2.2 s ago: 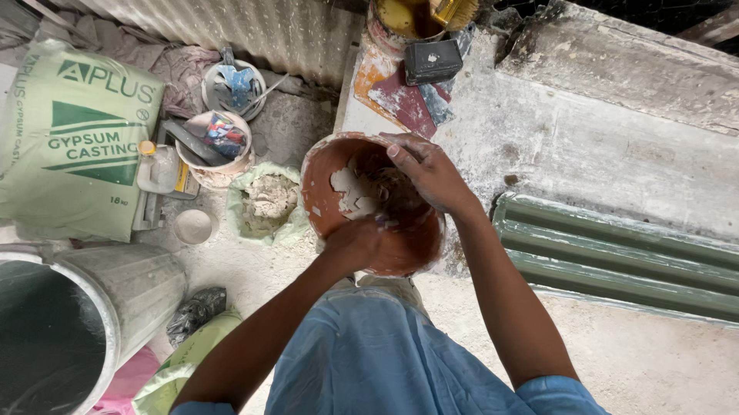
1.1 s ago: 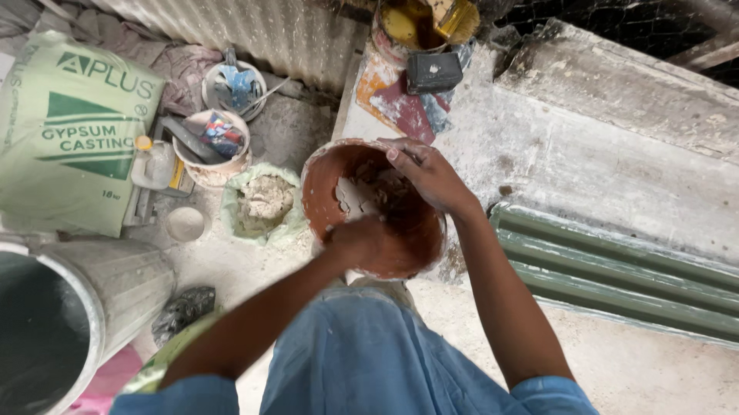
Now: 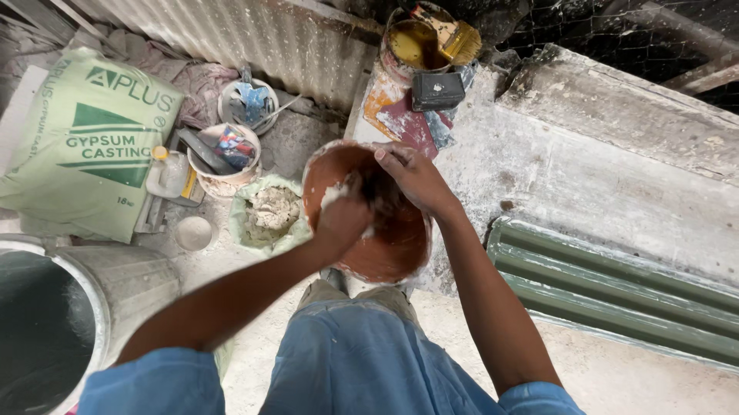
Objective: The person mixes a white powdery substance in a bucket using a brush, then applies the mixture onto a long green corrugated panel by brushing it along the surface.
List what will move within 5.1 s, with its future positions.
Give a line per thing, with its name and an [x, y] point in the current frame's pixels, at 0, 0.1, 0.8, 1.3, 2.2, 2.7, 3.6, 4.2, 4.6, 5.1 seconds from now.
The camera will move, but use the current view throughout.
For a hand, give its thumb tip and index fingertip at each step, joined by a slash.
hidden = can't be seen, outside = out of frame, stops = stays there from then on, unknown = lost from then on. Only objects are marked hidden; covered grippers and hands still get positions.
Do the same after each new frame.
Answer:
orange plastic bucket: [367, 211] [368, 215] [366, 211] [370, 212] [369, 207] [406, 202] [407, 226] [412, 227] [405, 219] [410, 221]
scraper with purple and yellow handle: hidden hidden [345, 209] [344, 198] [389, 199] [414, 200] [416, 237] [422, 227] [435, 229] [444, 222]
left hand: [365, 218]/[367, 220] [365, 222]/[365, 224] [341, 200]/[341, 196] [317, 201]/[314, 201] [352, 203]/[351, 203] [414, 194]/[421, 198] [435, 229]/[431, 241] [428, 221]/[433, 232] [437, 212]/[441, 226] [446, 209]/[454, 219]
right hand: [379, 153]/[368, 152] [376, 156]/[368, 154] [369, 151]/[365, 153] [367, 152]/[364, 153] [373, 144]/[369, 148] [467, 155]/[451, 154] [472, 185]/[455, 182] [481, 193]/[464, 187] [481, 192]/[463, 183] [490, 195]/[471, 192]

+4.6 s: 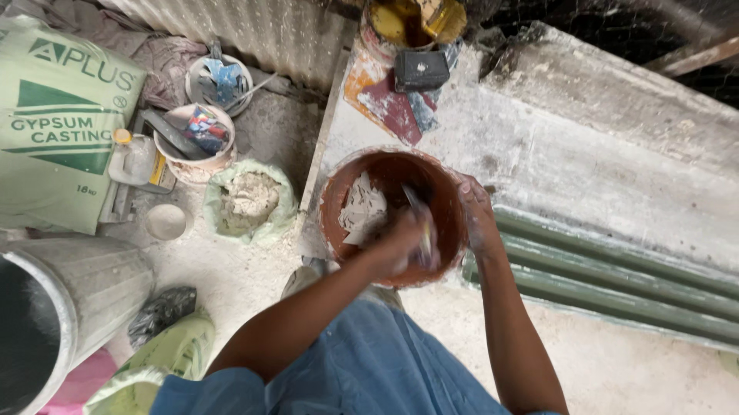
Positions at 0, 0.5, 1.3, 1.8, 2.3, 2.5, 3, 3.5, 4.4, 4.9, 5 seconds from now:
orange plastic bucket: [391, 217] [396, 218] [386, 224] [380, 234] [374, 227] [372, 225] [360, 222] [358, 222] [359, 222] [361, 219] [363, 214]
scraper with purple and yellow handle: [421, 225] [431, 219] [422, 255] [400, 253] [375, 252] [365, 251] hidden hidden hidden [330, 225] [340, 242]
left hand: [423, 208]/[427, 222] [433, 205]/[440, 215] [428, 239]/[424, 247] [391, 255]/[385, 259] [380, 274]/[374, 268] [369, 272]/[372, 267] [337, 215]/[333, 217] [334, 209]/[332, 210] [349, 254]/[347, 253] [316, 265]/[313, 260] [324, 272]/[322, 266]
right hand: [467, 189]/[449, 179] [476, 191]/[457, 188] [454, 197]/[438, 185] [422, 211]/[407, 199] [421, 192]/[410, 178] [417, 188]/[406, 174] [388, 183]/[384, 171] [389, 183]/[385, 170] [386, 179]/[380, 168] [395, 176]/[388, 164] [401, 171]/[394, 158]

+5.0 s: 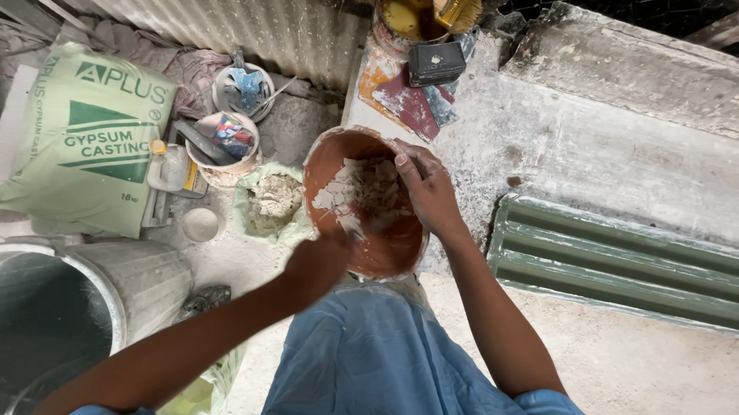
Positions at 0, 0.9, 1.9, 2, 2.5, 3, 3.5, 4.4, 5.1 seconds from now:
orange plastic bucket: [366, 203] [363, 211] [464, 219] [457, 213] [313, 252] [269, 209] [296, 178] [481, 195] [497, 186]
scraper with purple and yellow handle: [346, 233] [328, 186] [408, 133] [430, 133] stops
left hand: [332, 263]/[331, 258] [310, 218]/[309, 216] [392, 149]/[390, 126] [395, 157]/[393, 136] [235, 277]/[275, 257] [242, 271]/[200, 250] [335, 233]/[295, 189] [406, 164]/[394, 151] [438, 106]/[428, 93]
right hand: [401, 157]/[395, 145] [385, 167]/[375, 151] [515, 250]/[495, 246] [516, 243]/[498, 236] [391, 188]/[368, 201] [332, 182]/[311, 184] [363, 172]/[346, 169] [535, 216]/[532, 192] [549, 208]/[549, 183]

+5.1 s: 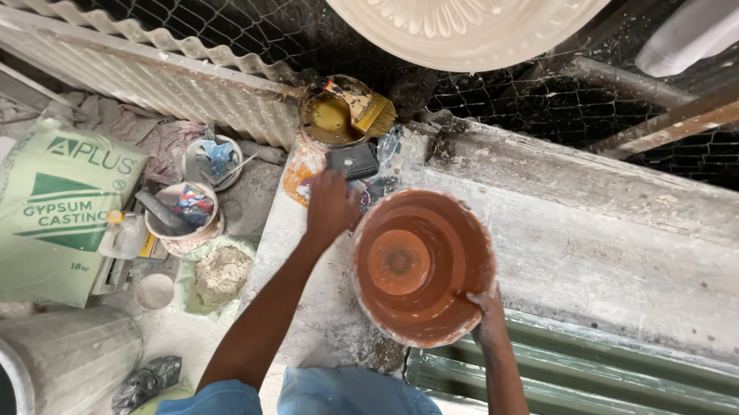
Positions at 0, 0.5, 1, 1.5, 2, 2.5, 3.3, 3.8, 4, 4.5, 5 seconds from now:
orange plastic bucket: [421, 267] [372, 285] [374, 288] [373, 288] [374, 279] [330, 278] [298, 291] [291, 290] [293, 291] [282, 276] [286, 274]
wide yellow paintbrush: [364, 107] [364, 110] [353, 106] [347, 113] [297, 112] [237, 277] [268, 313] [280, 327] [302, 328] [290, 283] [251, 298]
left hand: [354, 187]/[344, 175] [361, 98]/[358, 103] [354, 106]/[352, 93] [339, 116]/[344, 97] [302, 116]/[290, 101] [234, 263]/[249, 239] [303, 283]/[299, 275] [278, 311]/[271, 303] [326, 326]/[318, 316] [319, 283]/[318, 275] [276, 301]/[274, 296]
right hand: [471, 296]/[477, 266] [429, 297]/[434, 269] [436, 299]/[437, 280] [432, 298]/[426, 288] [427, 302]/[418, 302] [384, 302]/[383, 287] [353, 336]/[358, 285] [343, 338]/[356, 290] [344, 333]/[354, 277] [336, 325]/[347, 277] [333, 327]/[350, 284]

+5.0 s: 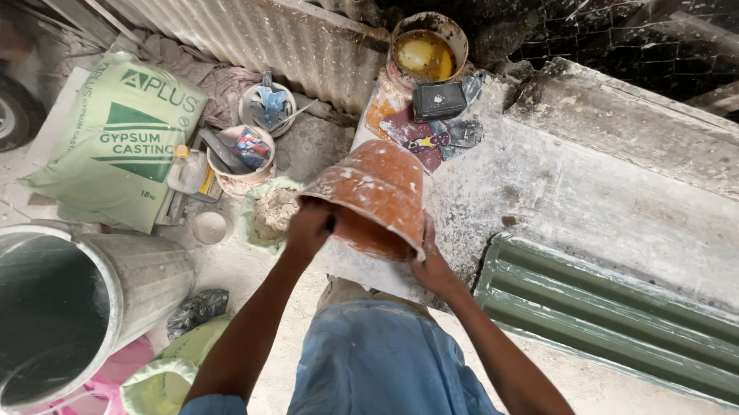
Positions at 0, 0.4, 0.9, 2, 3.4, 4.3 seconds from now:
orange plastic bucket: [366, 199] [381, 197] [387, 195] [370, 191] [377, 198] [395, 203]
wide yellow paintbrush: [328, 220] [370, 223] [361, 205] [370, 199] [369, 219] [373, 231]
left hand: [350, 227]/[348, 223] [370, 233]/[371, 222] [369, 214]/[369, 201] [390, 215]/[393, 201] [391, 231]/[390, 220] [385, 248]/[388, 242]
right hand: [406, 254]/[429, 212] [427, 242]/[439, 190] [420, 257]/[449, 217] [400, 255]/[433, 211] [417, 250]/[442, 211] [428, 255]/[458, 214]

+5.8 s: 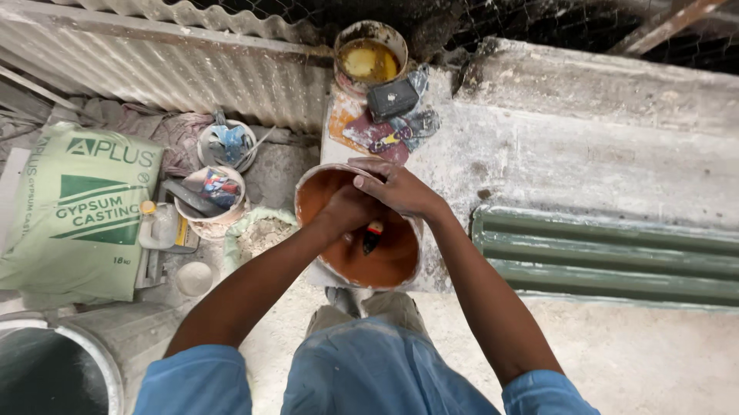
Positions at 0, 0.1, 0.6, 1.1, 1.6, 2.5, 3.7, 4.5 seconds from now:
orange plastic bucket: [358, 226] [356, 222] [356, 217] [359, 220] [366, 217] [372, 216] [380, 204] [363, 211]
wide yellow paintbrush: [374, 226] [362, 233] [387, 223] [360, 207] [355, 201] [381, 203] [340, 67] [336, 50]
left hand: [378, 208]/[387, 198] [382, 221]/[385, 208] [382, 223]/[389, 208] [349, 202]/[354, 197] [349, 191]/[360, 176] [385, 198]/[387, 176] [353, 54]/[344, 55] [350, 50]/[346, 45]
right hand: [356, 179]/[349, 162] [356, 179]/[351, 163] [356, 169]/[352, 157] [368, 169]/[361, 157] [395, 164]/[381, 160] [410, 185]/[402, 161] [423, 179]/[411, 172] [412, 178]/[406, 170]

